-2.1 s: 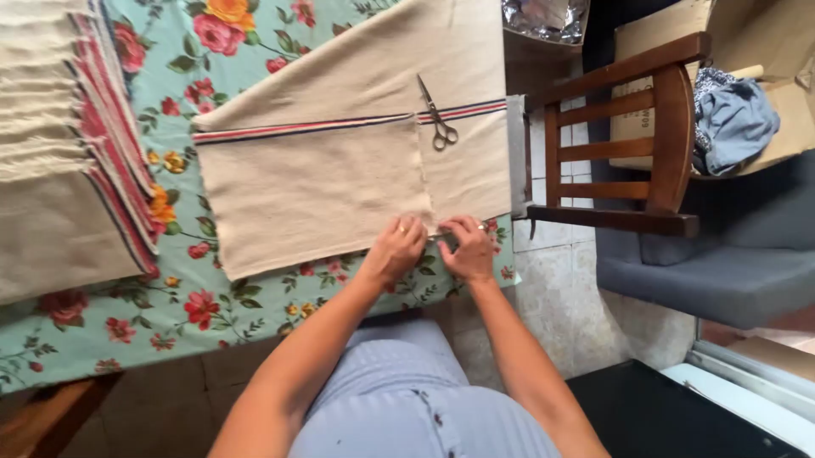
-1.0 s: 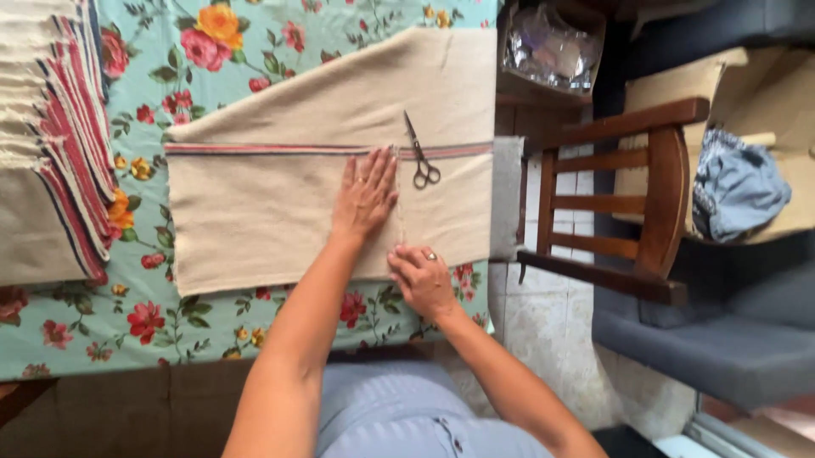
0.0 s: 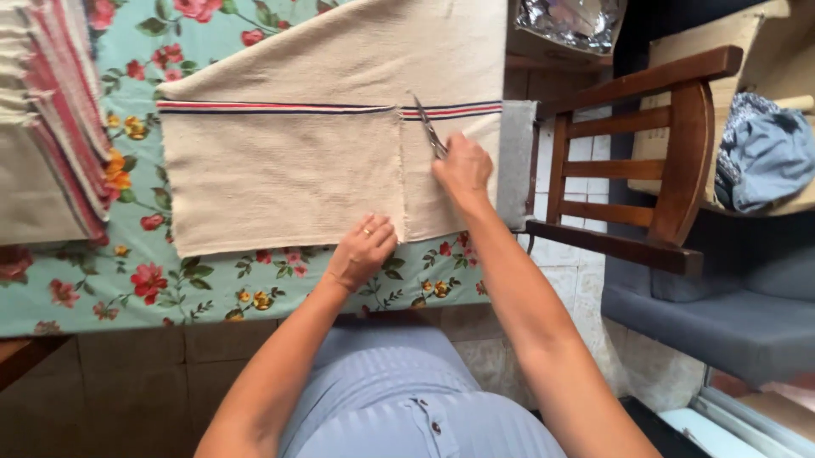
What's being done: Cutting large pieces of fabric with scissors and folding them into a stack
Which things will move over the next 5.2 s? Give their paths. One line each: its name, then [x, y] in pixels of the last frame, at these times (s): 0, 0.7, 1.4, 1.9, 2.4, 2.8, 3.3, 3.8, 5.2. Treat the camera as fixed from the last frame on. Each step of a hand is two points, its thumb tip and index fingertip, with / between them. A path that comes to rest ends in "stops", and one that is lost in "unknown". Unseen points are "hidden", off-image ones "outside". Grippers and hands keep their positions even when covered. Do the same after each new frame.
small metal scissors: [430, 132] [448, 176] stops
left hand: [397, 239]/[397, 236] [285, 222]/[278, 214] [199, 167]/[164, 145] [191, 158]/[193, 142] [192, 160]/[150, 123] [206, 187]/[188, 192] [206, 207]/[170, 180] [395, 231]/[402, 224] [396, 240]/[395, 236]
right hand: [440, 162]/[446, 156] [410, 211]/[417, 201] [391, 182]/[405, 180] [382, 168]/[391, 159] [384, 187]/[418, 169] [391, 219]/[407, 214] [400, 199]/[405, 192] [411, 131]/[407, 121] [406, 125]/[400, 101]

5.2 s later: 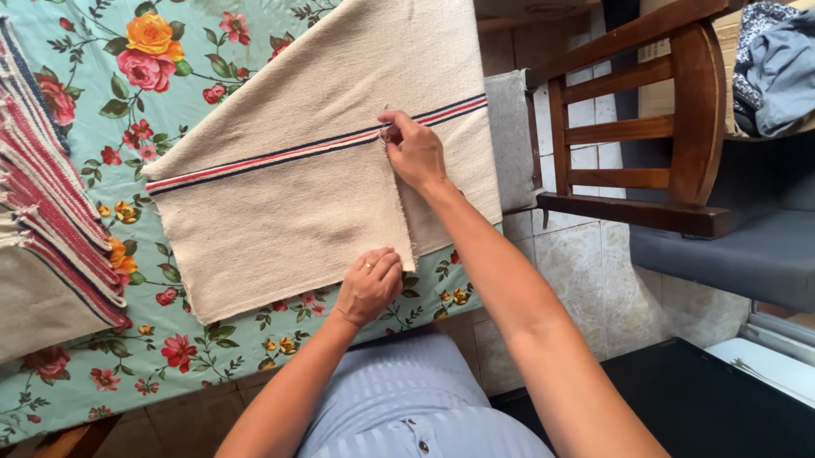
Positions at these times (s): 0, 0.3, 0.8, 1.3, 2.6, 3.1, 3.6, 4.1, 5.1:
small metal scissors: [444, 183] [444, 183] [444, 183] [436, 173] [445, 289] [428, 285] [421, 272] stops
left hand: [402, 271]/[401, 265] [405, 271]/[404, 257] [395, 175]/[391, 140] [418, 262]/[414, 253] [418, 256]/[411, 253] [412, 255]/[410, 255] [414, 259]/[411, 261] [413, 258]/[410, 260] [379, 249]/[384, 248]
right hand: [389, 146]/[377, 124] [386, 137]/[379, 123] [398, 253]/[397, 221] [445, 205]/[448, 186] [439, 317]/[440, 308] [428, 308]/[427, 309] [420, 293]/[417, 295] stops

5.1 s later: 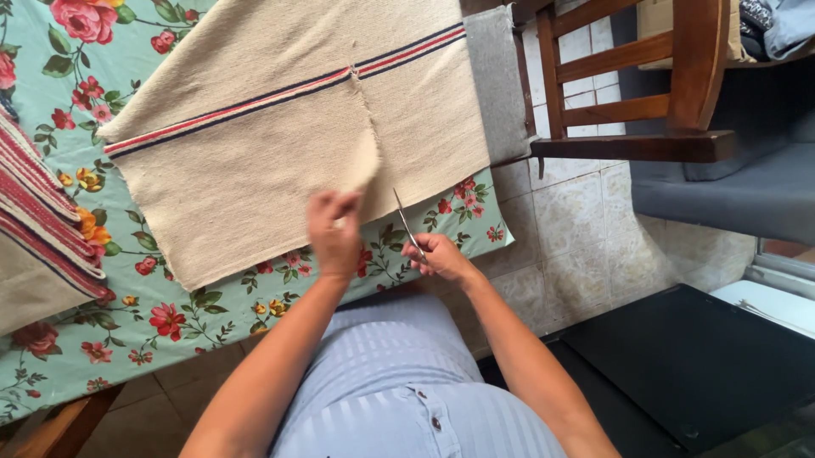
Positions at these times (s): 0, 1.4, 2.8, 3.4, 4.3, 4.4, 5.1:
small metal scissors: [407, 228] [406, 222] [407, 220] [405, 216] [403, 211] [405, 211] [403, 205]
left hand: [356, 201]/[361, 198] [392, 208]/[389, 213] [395, 208]/[390, 214] [394, 211]/[390, 214] [392, 211]/[389, 211] [384, 205]/[386, 203] [385, 195]/[387, 198]
right hand: [404, 247]/[406, 250] [403, 242]/[405, 246] [399, 241]/[407, 245] [397, 237]/[405, 243] [395, 233]/[407, 241] [397, 235]/[408, 241] [397, 221]/[404, 232]

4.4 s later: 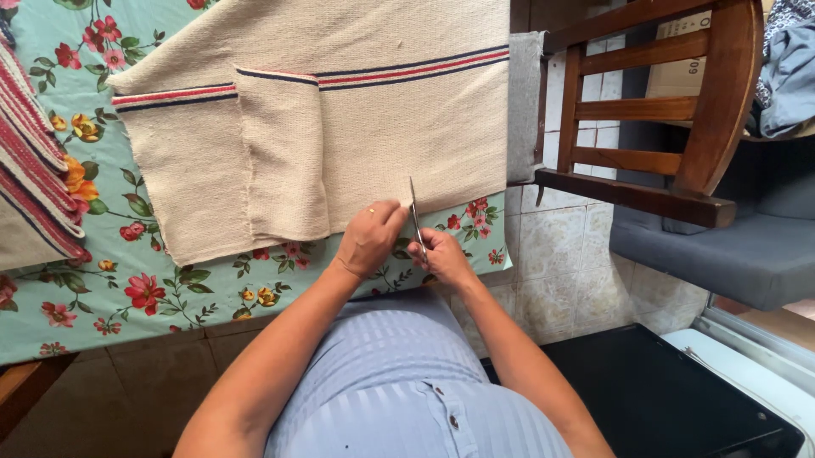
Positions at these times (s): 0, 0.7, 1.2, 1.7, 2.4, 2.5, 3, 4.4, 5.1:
small metal scissors: [416, 221] [418, 215] [416, 214] [416, 211] [416, 202] [415, 201] [414, 204] [414, 192] [413, 194]
left hand: [402, 214]/[404, 212] [407, 206]/[408, 208] [406, 205]/[407, 206] [395, 194]/[399, 180] [401, 193]/[402, 189] [400, 193]/[402, 190] [398, 195]/[402, 190] [392, 192]/[400, 185] [392, 170]/[396, 157]
right hand: [404, 244]/[413, 251] [410, 231]/[413, 243] [405, 236]/[414, 244] [404, 235]/[412, 241] [404, 223]/[412, 234] [403, 223]/[411, 235] [401, 230]/[411, 239] [401, 212]/[409, 227] [400, 221]/[409, 229]

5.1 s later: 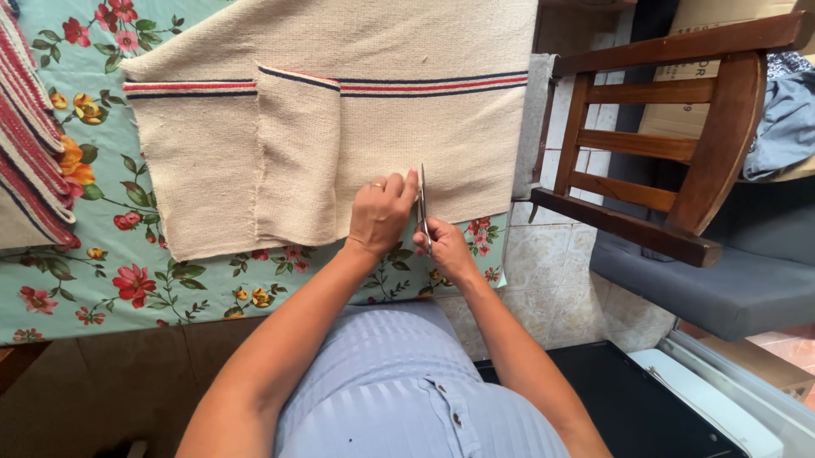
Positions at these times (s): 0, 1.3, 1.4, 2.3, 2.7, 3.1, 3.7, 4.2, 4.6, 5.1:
small metal scissors: [423, 209] [424, 203] [423, 202] [425, 192] [425, 189] [425, 191] [425, 186] stops
left hand: [407, 185]/[412, 173] [405, 196]/[412, 185] [405, 196]/[411, 187] [405, 200]/[412, 190] [405, 199]/[407, 198] [403, 198]/[406, 198] [404, 198]/[410, 195] stops
right hand: [408, 235]/[415, 242] [405, 224]/[415, 237] [407, 222]/[417, 235] [407, 210]/[416, 223] [411, 206]/[417, 221] [420, 208]/[417, 221] [415, 205]/[417, 220] [409, 210]/[416, 220] [412, 197]/[414, 214] [409, 202]/[416, 219]

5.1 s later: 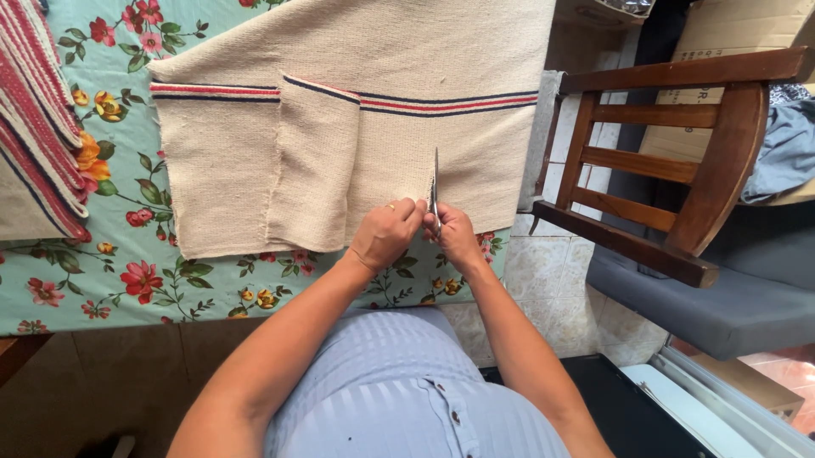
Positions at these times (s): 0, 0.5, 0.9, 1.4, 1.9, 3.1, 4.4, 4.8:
small metal scissors: [434, 193] [436, 186] [437, 187] [439, 180] [440, 176] [484, 213] [369, 179] [388, 164]
large cream fabric with red and navy stripe: [362, 120] [363, 120] [363, 120] [365, 121] [365, 122] [379, 120] [301, 29] [353, 43]
left hand: [416, 211]/[421, 202] [414, 214]/[421, 204] [413, 215]/[420, 204] [412, 217]/[420, 208] [411, 220]/[417, 211] [467, 80]/[453, 62] outside outside
right hand: [417, 212]/[423, 229] [425, 202]/[426, 219] [421, 206]/[426, 222] [426, 197]/[429, 212] [434, 190]/[432, 204] [458, 223]/[480, 225] [327, 192]/[353, 202] [352, 179]/[375, 181]

